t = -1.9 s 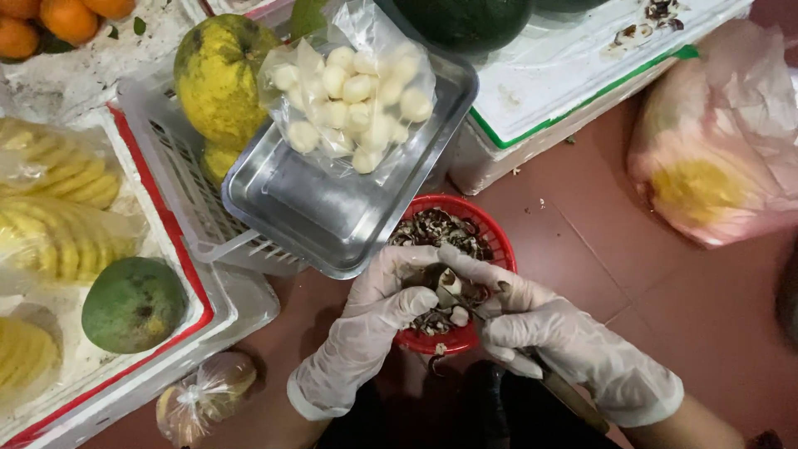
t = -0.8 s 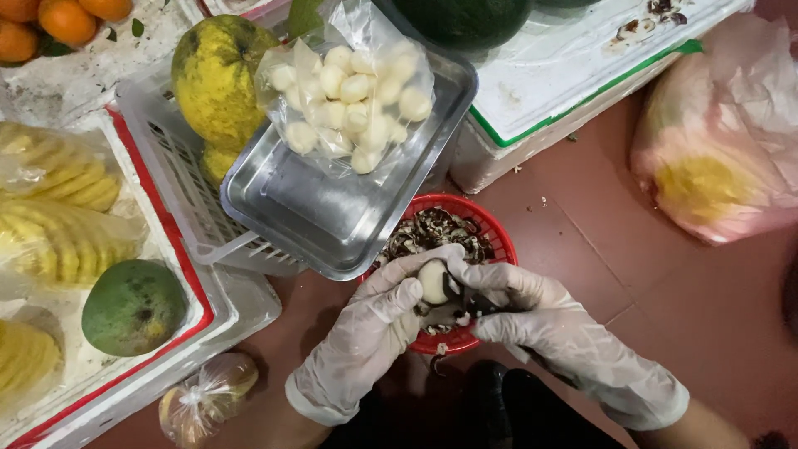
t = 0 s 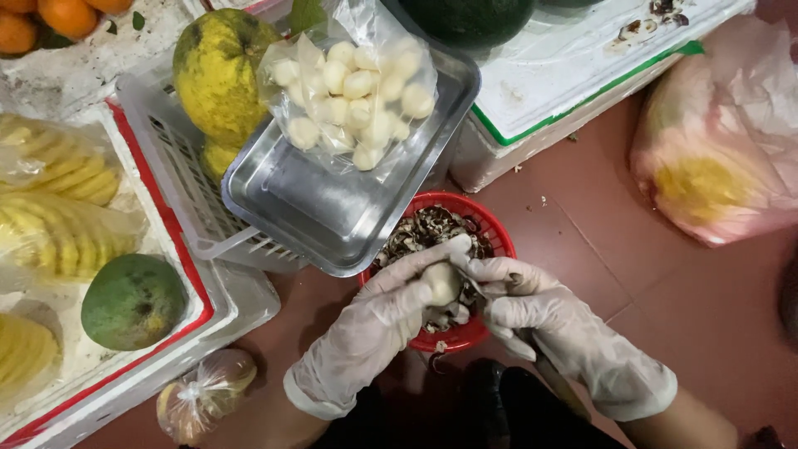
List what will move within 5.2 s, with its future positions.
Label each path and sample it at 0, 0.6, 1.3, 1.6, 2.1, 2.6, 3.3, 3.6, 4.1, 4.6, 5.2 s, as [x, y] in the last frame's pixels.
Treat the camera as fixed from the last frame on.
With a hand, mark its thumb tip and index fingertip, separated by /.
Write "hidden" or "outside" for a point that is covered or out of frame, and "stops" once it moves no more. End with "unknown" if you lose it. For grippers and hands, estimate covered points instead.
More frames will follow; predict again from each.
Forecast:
water chestnut: [439, 283] [427, 271] [431, 282] [436, 291] [435, 296] [438, 288] [433, 282] [430, 280] [431, 287] [435, 291] [432, 284]
paring knife with dark blade: [521, 335] [507, 322] [503, 326] [509, 329] [507, 334] [507, 329] [502, 323] [500, 324] [501, 323] [507, 331] [514, 333]
left hand: [432, 289]/[461, 243] [416, 279]/[439, 239] [419, 283]/[445, 247] [421, 290]/[460, 256] [425, 288]/[465, 258] [434, 303]/[452, 257] [437, 302]/[449, 252] [430, 286]/[441, 257] [437, 298]/[446, 263] [426, 315]/[441, 269] [434, 296]/[447, 253]
right hand: [486, 322]/[461, 271] [475, 322]/[460, 235] [479, 343]/[457, 272] [480, 335]/[462, 281] [475, 342]/[457, 286] [478, 329]/[464, 278] [474, 328]/[461, 276] [467, 338]/[453, 265] [469, 335]/[456, 274] [469, 342]/[449, 282] [483, 320]/[463, 276]

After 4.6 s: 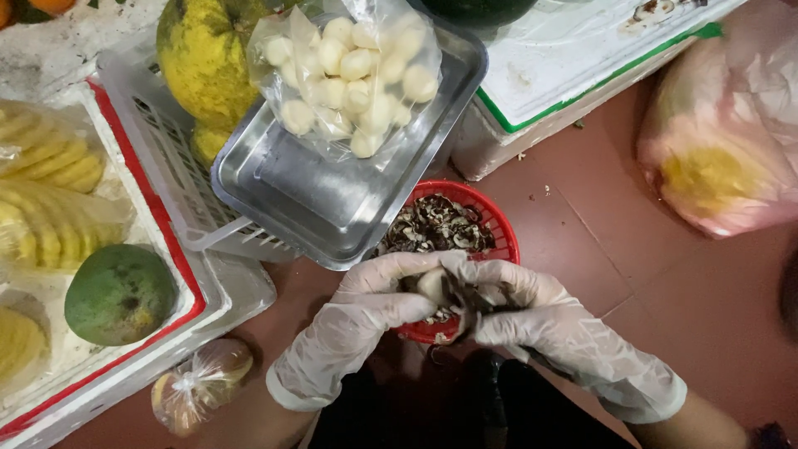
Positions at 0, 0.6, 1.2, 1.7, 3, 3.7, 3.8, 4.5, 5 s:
water chestnut: [435, 287] [432, 279] [427, 279] [428, 285] [432, 285] [418, 268] stops
paring knife with dark blade: [509, 327] [516, 329] [498, 318] [506, 329] [503, 329] [508, 327] [500, 326] [494, 330] [491, 325]
left hand: [426, 312]/[442, 264] [435, 291]/[448, 247] [440, 297]/[445, 252] [431, 306]/[453, 249] [432, 307]/[447, 255] [416, 282]/[430, 234] [422, 288]/[424, 227] [433, 293]/[417, 215] [431, 289]/[438, 243]
right hand: [470, 338]/[449, 276] [484, 315]/[464, 270] [467, 335]/[449, 267] [472, 324]/[456, 278] [469, 324]/[459, 277] [472, 312]/[446, 251] [462, 319]/[438, 251] [462, 325]/[442, 272] [463, 334]/[443, 262]

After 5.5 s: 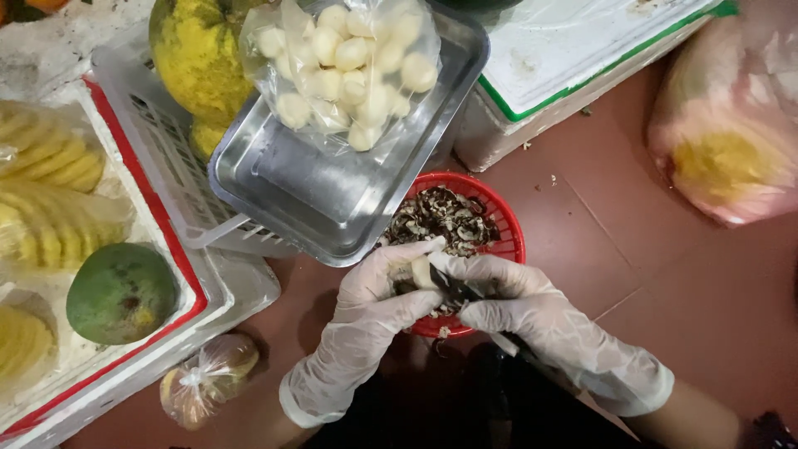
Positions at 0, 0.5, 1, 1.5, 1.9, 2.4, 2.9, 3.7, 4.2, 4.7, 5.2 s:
paring knife with dark blade: [496, 323] [520, 319] [492, 316] [496, 324] [492, 318] [500, 323] [513, 327] [498, 323] [516, 325] [500, 323] [499, 322]
left hand: [440, 296]/[436, 243] [424, 285]/[432, 230] [437, 288]/[428, 232] [431, 284]/[428, 228] [433, 288]/[432, 238] [438, 301]/[435, 243] [437, 300]/[442, 243] [417, 280]/[436, 236] [419, 284]/[446, 241] [417, 283]/[443, 240] [423, 288]/[439, 240]
right hand: [464, 319]/[452, 273] [483, 296]/[460, 241] [458, 332]/[438, 246] [472, 336]/[443, 248] [464, 333]/[449, 265] [465, 322]/[451, 270] [483, 311]/[463, 275] [482, 323]/[460, 270] [495, 304]/[461, 264] [474, 335]/[449, 262] [470, 332]/[449, 263]

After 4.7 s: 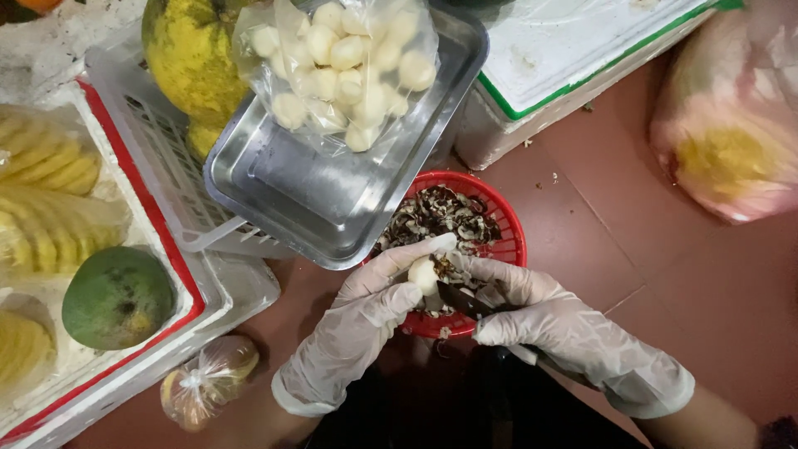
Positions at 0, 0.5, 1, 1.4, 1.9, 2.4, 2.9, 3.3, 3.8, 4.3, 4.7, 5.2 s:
paring knife with dark blade: [501, 326] [499, 324] [504, 323] [524, 324] [506, 325] [497, 314] [500, 317] [515, 325] [518, 326] [496, 316] [515, 330] [501, 327]
left hand: [415, 287]/[443, 242] [422, 292]/[438, 241] [437, 293]/[441, 236] [428, 288]/[452, 244] [413, 266]/[427, 236] [415, 272]/[419, 252] [418, 269]/[428, 246] [413, 265]/[440, 245] [417, 267]/[432, 236] [409, 269]/[422, 253] [416, 270]/[439, 241] [417, 272]/[437, 234]
right hand: [474, 338]/[448, 263] [471, 335]/[449, 265] [469, 322]/[445, 259] [495, 300]/[470, 283] [473, 323]/[453, 262] [458, 326]/[448, 258] [470, 324]/[456, 261] [491, 307]/[470, 278] [487, 302]/[465, 256] [469, 329]/[460, 276] [487, 327]/[457, 273] [476, 336]/[458, 274]

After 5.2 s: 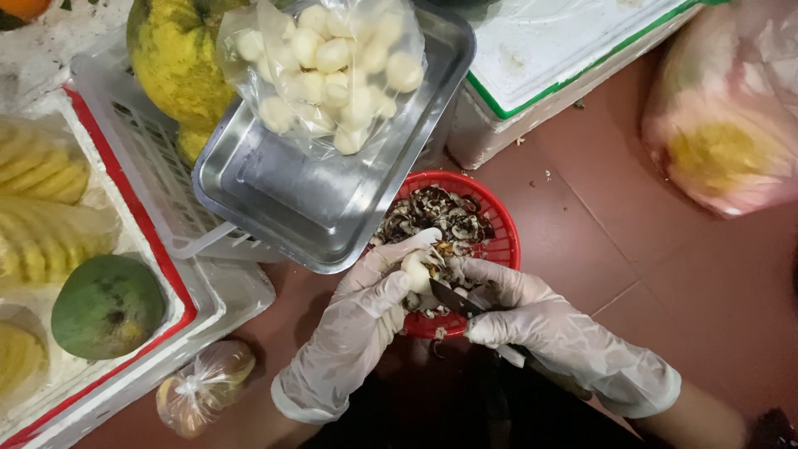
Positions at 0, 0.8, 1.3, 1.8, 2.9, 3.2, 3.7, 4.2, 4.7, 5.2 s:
paring knife with dark blade: [494, 326] [494, 323] [520, 328] [495, 323] [495, 320] [497, 320] [536, 325] [496, 318] [526, 327] [491, 314]
left hand: [407, 273]/[427, 234] [420, 290]/[430, 239] [421, 287]/[432, 236] [424, 292]/[428, 240] [423, 291]/[426, 237] [427, 291]/[428, 235] [418, 285]/[431, 231] [422, 285]/[434, 236] [416, 276]/[431, 224] [421, 282]/[435, 243]
right hand: [469, 336]/[451, 274] [466, 326]/[441, 281] [488, 323]/[462, 277] [471, 331]/[451, 275] [471, 327]/[449, 275] [462, 312]/[445, 273] [492, 297]/[464, 267] [469, 330]/[445, 268] [483, 308]/[456, 242] [458, 330]/[446, 252]

